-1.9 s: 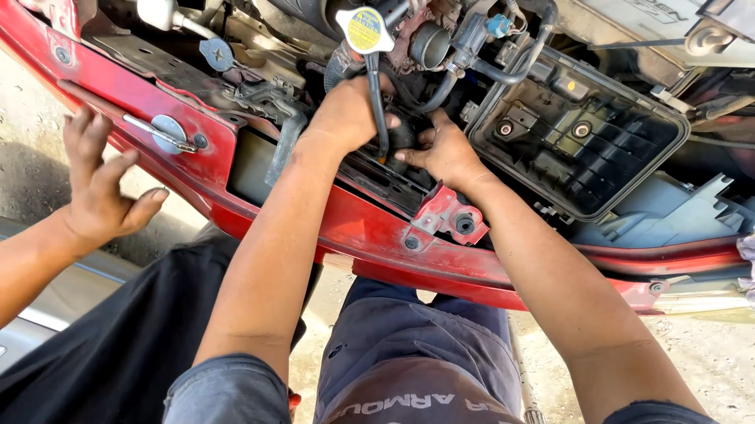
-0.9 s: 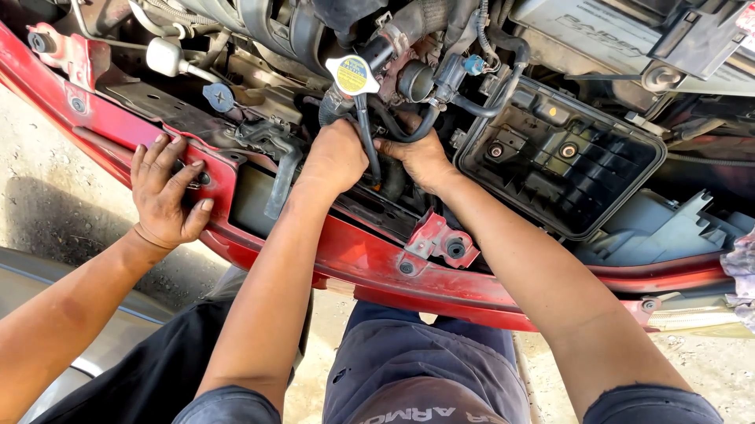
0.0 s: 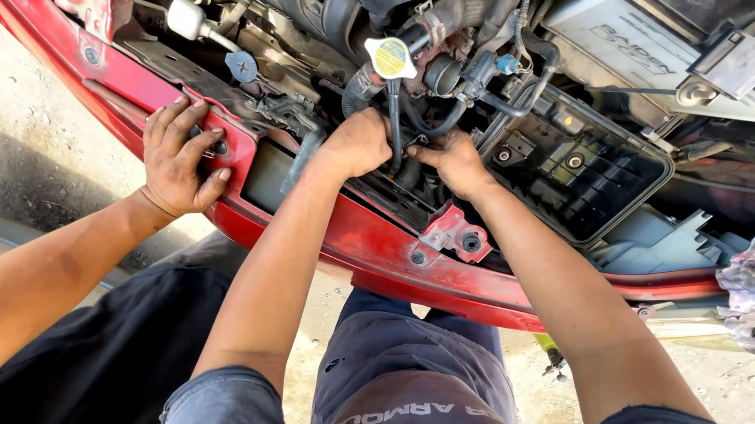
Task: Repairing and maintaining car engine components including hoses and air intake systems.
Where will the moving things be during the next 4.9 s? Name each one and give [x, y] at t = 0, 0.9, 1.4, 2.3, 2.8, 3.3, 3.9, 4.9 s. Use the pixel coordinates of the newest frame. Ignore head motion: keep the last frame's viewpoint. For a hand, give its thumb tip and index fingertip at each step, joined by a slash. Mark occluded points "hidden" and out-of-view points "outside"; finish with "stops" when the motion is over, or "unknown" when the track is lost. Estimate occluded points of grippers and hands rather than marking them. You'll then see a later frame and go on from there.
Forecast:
yellow and white patterned rag: [738, 294] [738, 294] [738, 294] [738, 294] [738, 294] [738, 294] [738, 294] outside
left hand: [386, 149]/[383, 152] [396, 139]/[390, 147] [398, 141]/[392, 143] [406, 143]/[396, 151] [407, 152]/[397, 167] [401, 160]/[396, 172] [408, 155]/[403, 162] [446, 313]/[449, 299]
right hand: [403, 149]/[410, 129] [422, 140]/[431, 123] [428, 138]/[437, 126] [426, 182]/[435, 159] [420, 196]/[427, 168] [416, 204]/[421, 177] [442, 184]/[455, 156] outside

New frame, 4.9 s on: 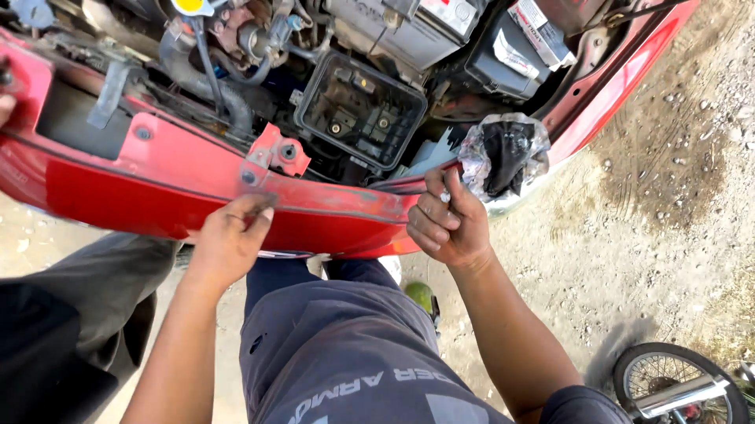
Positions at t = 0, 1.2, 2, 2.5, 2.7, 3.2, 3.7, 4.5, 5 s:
yellow and white patterned rag: [505, 155] [296, 324] [304, 331] [310, 303] [316, 328] [355, 289] [323, 273] [142, 187] [142, 187]
left hand: [268, 211]/[272, 204] [289, 358]/[281, 328] [242, 381]/[299, 357] [297, 303]/[300, 301] [323, 299]/[327, 305] [368, 316]/[351, 297] [316, 279]/[308, 280] [404, 260]/[399, 249] [331, 308]/[322, 297]
right hand: [455, 170]/[446, 196] [296, 355]/[299, 366] [381, 355]/[343, 359] [345, 355]/[330, 348] [337, 382]/[331, 360] [380, 341]/[379, 340] [374, 381]/[357, 368] [458, 202]/[489, 113] outside

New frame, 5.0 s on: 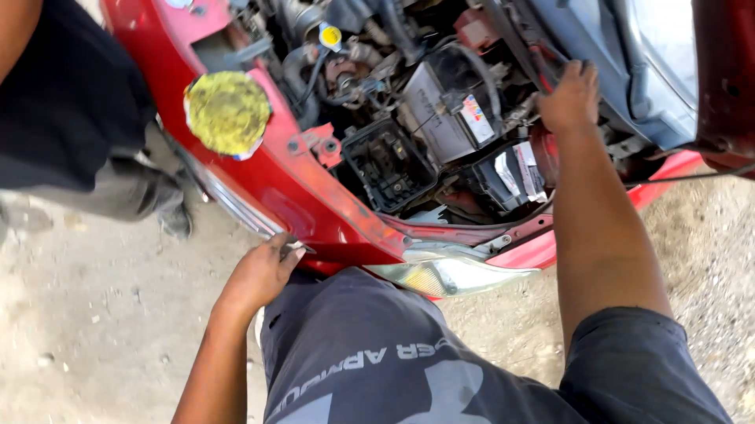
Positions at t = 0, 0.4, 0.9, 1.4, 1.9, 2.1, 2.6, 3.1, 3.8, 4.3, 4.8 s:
red and black long-nose pliers: [544, 66] [540, 55] [413, 202] [382, 159] [378, 129] [376, 126] [357, 114] [359, 113] [351, 128] [353, 123] [352, 117]
left hand: [300, 250]/[295, 246] [267, 243]/[261, 235] [361, 220]/[356, 199] [303, 103]/[301, 103] [304, 63]/[299, 62] [304, 61]/[300, 63] [299, 55]/[298, 58] [295, 93]/[291, 104] [303, 105]/[290, 109] [300, 114]/[287, 113] [300, 112]/[288, 109]
right hand: [532, 94]/[576, 61] [545, 77]/[561, 74] [451, 199]/[448, 199] [423, 151]/[415, 168] [404, 133]/[397, 131] [401, 134]/[398, 131] [370, 125]/[374, 114] [368, 122]/[371, 112] [363, 139]/[367, 130] [363, 133]/[369, 130] [363, 125]/[371, 123]

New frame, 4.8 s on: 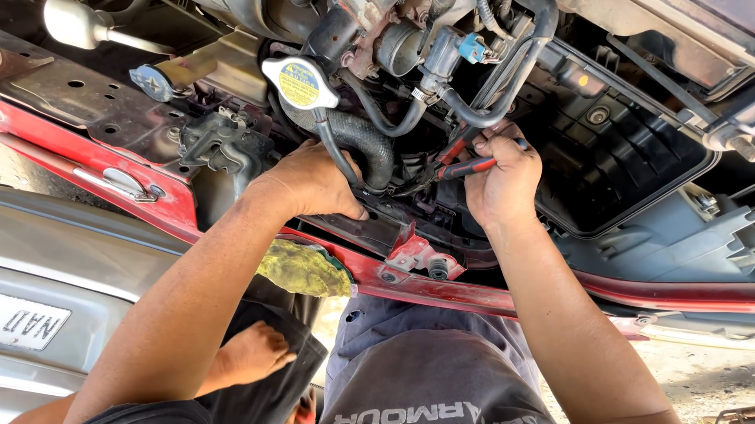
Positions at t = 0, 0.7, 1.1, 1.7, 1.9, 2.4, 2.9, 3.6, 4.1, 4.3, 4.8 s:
red and black long-nose pliers: [448, 164] [445, 162] [448, 158] [442, 160] [443, 162] [446, 158] [447, 154] [437, 161] [441, 167] [446, 173] [486, 189]
right hand: [476, 148]/[491, 134] [475, 133]/[494, 120] [469, 128]/[483, 113] [465, 126]/[478, 113] [473, 128]/[480, 115] [467, 133]/[502, 110] [461, 137]/[478, 116] [453, 136]/[462, 125] [474, 187]/[465, 132] [476, 192]/[464, 140] [519, 211]/[534, 162]

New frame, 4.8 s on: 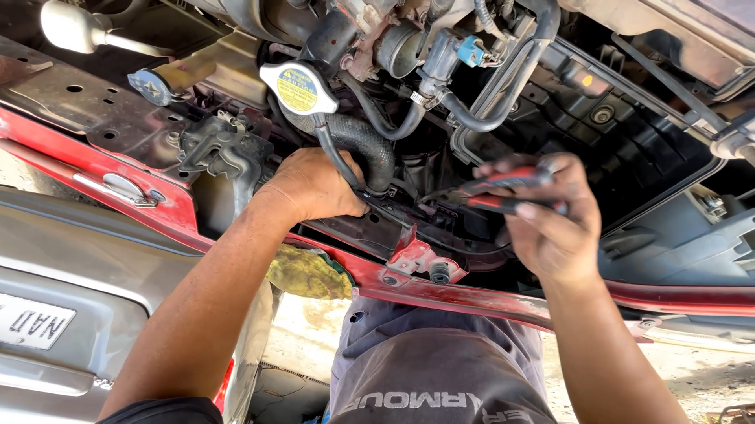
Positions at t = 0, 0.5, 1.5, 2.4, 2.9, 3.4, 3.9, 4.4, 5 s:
red and black long-nose pliers: [490, 192] [574, 259] [455, 208] [422, 199] [428, 196] [458, 194] [455, 187] [457, 190] [446, 182]
left hand: [366, 206]/[360, 195] [364, 213]/[344, 205] [363, 210]/[352, 196] [363, 203]/[355, 188] [362, 204]/[354, 188] [359, 204]/[353, 187] [357, 206]/[353, 189] [351, 201]/[352, 186] [358, 201]/[349, 182]
right hand: [523, 214]/[539, 164] [630, 312]/[631, 296] [501, 234]/[505, 250] [445, 204]/[463, 217] [461, 190]/[474, 217] [508, 222]/[494, 209] [495, 209]/[479, 193] [494, 223]/[477, 198] [483, 209]/[465, 192]

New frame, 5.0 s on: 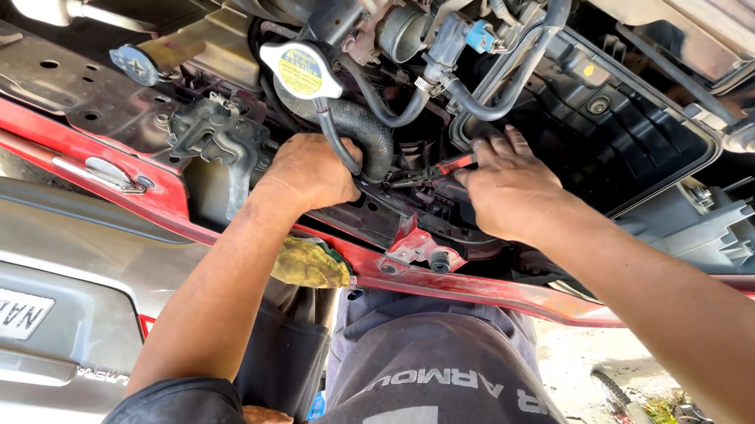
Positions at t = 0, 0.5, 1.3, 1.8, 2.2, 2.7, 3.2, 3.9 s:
red and black long-nose pliers: [446, 172] [440, 166] [442, 161] [441, 168] [450, 175] [449, 173] [479, 202] [515, 168]
left hand: [358, 190]/[348, 171] [358, 191]/[346, 168] [356, 188]/[345, 170] [359, 190]/[347, 168] [356, 188]/[343, 171] [352, 190]/[344, 177] [344, 199]/[352, 161] [456, 190]/[451, 192]
right hand: [482, 199]/[464, 182] [485, 195]/[463, 181] [482, 170]/[482, 164] [488, 184]/[475, 176] [499, 207]/[474, 186] [489, 208]/[467, 189] [501, 234]/[507, 204] [584, 187]/[561, 129]

